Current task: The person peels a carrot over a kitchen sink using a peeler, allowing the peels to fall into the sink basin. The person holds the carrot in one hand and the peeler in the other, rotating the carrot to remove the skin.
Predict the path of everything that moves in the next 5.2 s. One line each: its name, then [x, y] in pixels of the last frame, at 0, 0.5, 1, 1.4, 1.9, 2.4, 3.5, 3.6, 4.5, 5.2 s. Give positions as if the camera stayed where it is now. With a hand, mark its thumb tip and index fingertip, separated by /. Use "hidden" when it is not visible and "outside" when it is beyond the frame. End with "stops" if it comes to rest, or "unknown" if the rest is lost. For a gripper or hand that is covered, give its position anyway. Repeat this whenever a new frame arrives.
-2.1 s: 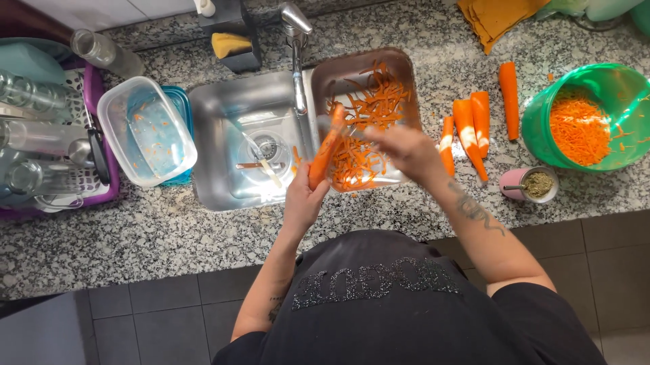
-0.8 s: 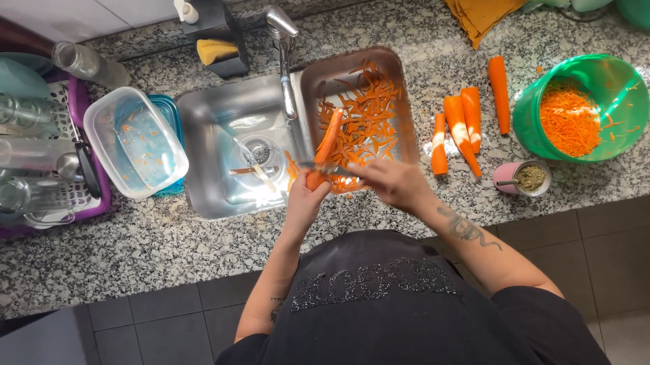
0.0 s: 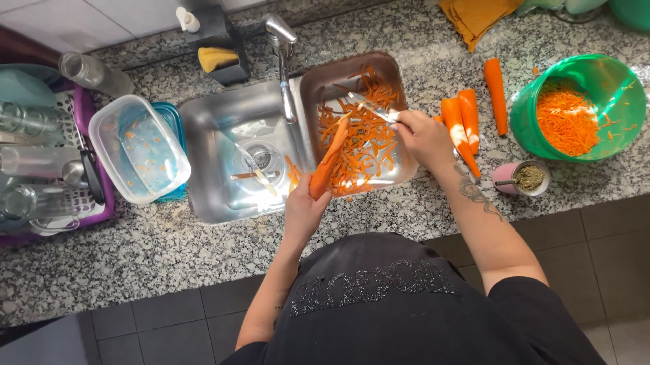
metal peeler with black handle: [381, 113] [365, 135] [342, 165] [376, 121] [382, 111] [384, 117] [383, 109] [374, 120] [370, 149] [354, 152]
left hand: [330, 194]/[323, 181] [334, 184]/[324, 174] [336, 180]/[326, 175] [333, 180]/[323, 177] [319, 177]/[325, 175] [327, 178]/[329, 171] [324, 176]/[330, 169] [328, 178]/[333, 169] [307, 155]/[297, 142] [339, 175]/[332, 155]
right hand: [395, 126]/[395, 122] [376, 146]/[373, 140] [364, 177]/[357, 168] [390, 137]/[387, 127] [395, 130]/[393, 118] [395, 131]/[398, 128] [390, 128]/[392, 121] [385, 130]/[382, 134] [367, 149]/[370, 157] [366, 164]/[361, 151]

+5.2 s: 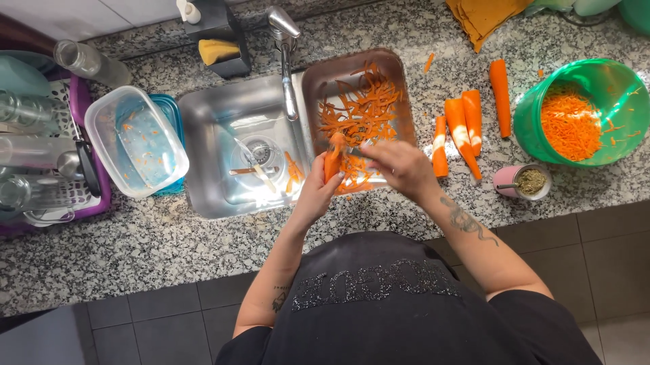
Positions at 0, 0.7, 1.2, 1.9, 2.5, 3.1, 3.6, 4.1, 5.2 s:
metal peeler with black handle: [356, 151] [352, 153] [364, 132] [356, 151] [366, 135] [377, 121] [353, 158] [377, 121] [363, 138]
left hand: [340, 175]/[333, 154] [342, 171]/[336, 156] [341, 178]/[336, 161] [339, 177]/[334, 166] [338, 172]/[335, 162] [337, 174]/[336, 162] [329, 168]/[336, 165] [337, 175]/[340, 168] [329, 168]/[333, 165]
right hand: [368, 164]/[363, 150] [368, 167]/[366, 157] [379, 145]/[375, 136] [368, 166]/[359, 155] [378, 151]/[377, 141] [389, 135]/[388, 128] [367, 169]/[361, 161] [389, 136]/[389, 127] [377, 155]/[377, 148]

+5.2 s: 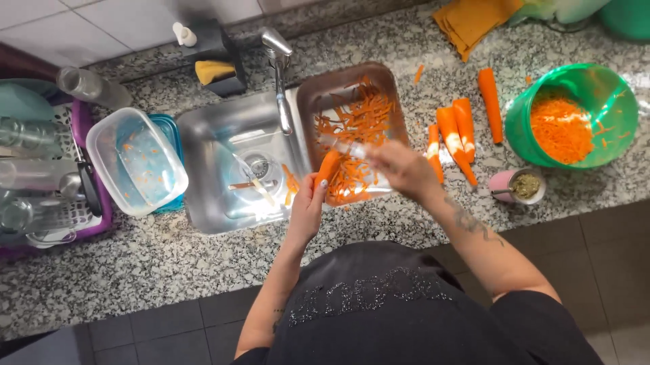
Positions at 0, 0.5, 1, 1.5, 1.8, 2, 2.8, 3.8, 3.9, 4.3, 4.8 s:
metal peeler with black handle: [356, 150] [361, 141] [361, 139] [345, 169] [342, 166] [374, 128] [347, 159] [356, 145] [341, 169] [349, 159] [353, 151]
right hand: [371, 166]/[371, 159] [373, 154]/[373, 151] [372, 153]/[371, 144] [359, 181]/[355, 171] [361, 174]/[356, 163] [381, 145]/[380, 135] [360, 172]/[358, 162] [371, 159]/[367, 149] [355, 180]/[352, 169] [364, 172]/[356, 160] [371, 167]/[367, 158]

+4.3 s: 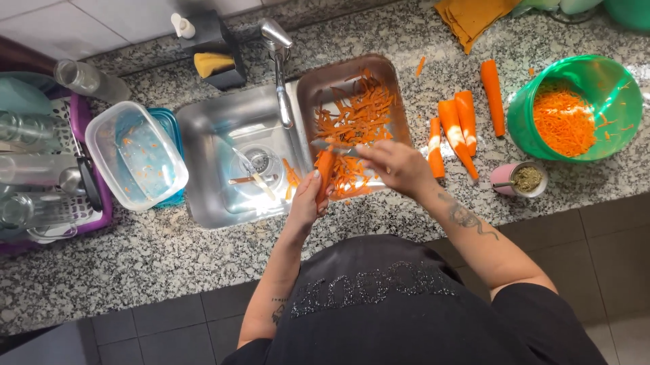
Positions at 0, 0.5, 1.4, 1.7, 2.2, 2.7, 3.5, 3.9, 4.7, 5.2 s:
orange carrot: [324, 172] [328, 165] [333, 175] [346, 183] [340, 175] [342, 169] [436, 96] [492, 115] [489, 105] [489, 105]
metal peeler with black handle: [349, 151] [354, 144] [362, 131] [350, 157] [349, 157] [354, 154] [458, 64] [465, 43] [355, 149] [368, 132]
left hand: [317, 172]/[332, 175] [324, 174]/[332, 171] [321, 176]/[339, 191] [338, 181]/[344, 206] [337, 176]/[338, 196] [331, 166]/[338, 185] [345, 174]/[345, 176] [337, 182]/[340, 183] [343, 196]/[345, 191] [319, 223]/[322, 217]
right hand: [365, 164]/[357, 153] [372, 159]/[368, 150] [373, 152]/[371, 139] [357, 184]/[359, 171] [350, 161]/[354, 177] [339, 157]/[340, 156] [446, 79]/[454, 94] [469, 67]/[471, 60] [374, 172]/[376, 166] [379, 146]/[383, 148]

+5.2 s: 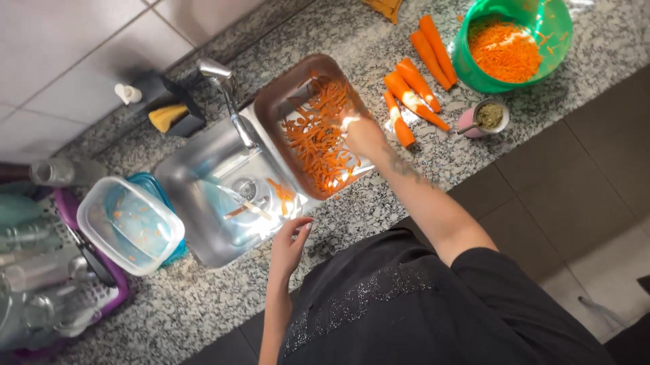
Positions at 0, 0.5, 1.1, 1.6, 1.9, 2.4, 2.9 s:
metal peeler with black handle: [333, 126] [320, 171] [356, 202] [368, 207] stops
left hand: [311, 224]/[313, 218] [329, 195]/[323, 186] [302, 169]/[303, 142] [314, 181]/[328, 143] [336, 197]/[333, 181] [369, 211]/[372, 205] [384, 217]/[379, 210]
right hand: [345, 135]/[350, 135] [330, 204]/[329, 192] [380, 231]/[372, 213] [423, 263]/[433, 249] [460, 295]/[465, 283] [494, 173]/[535, 152] [484, 123]/[510, 95]

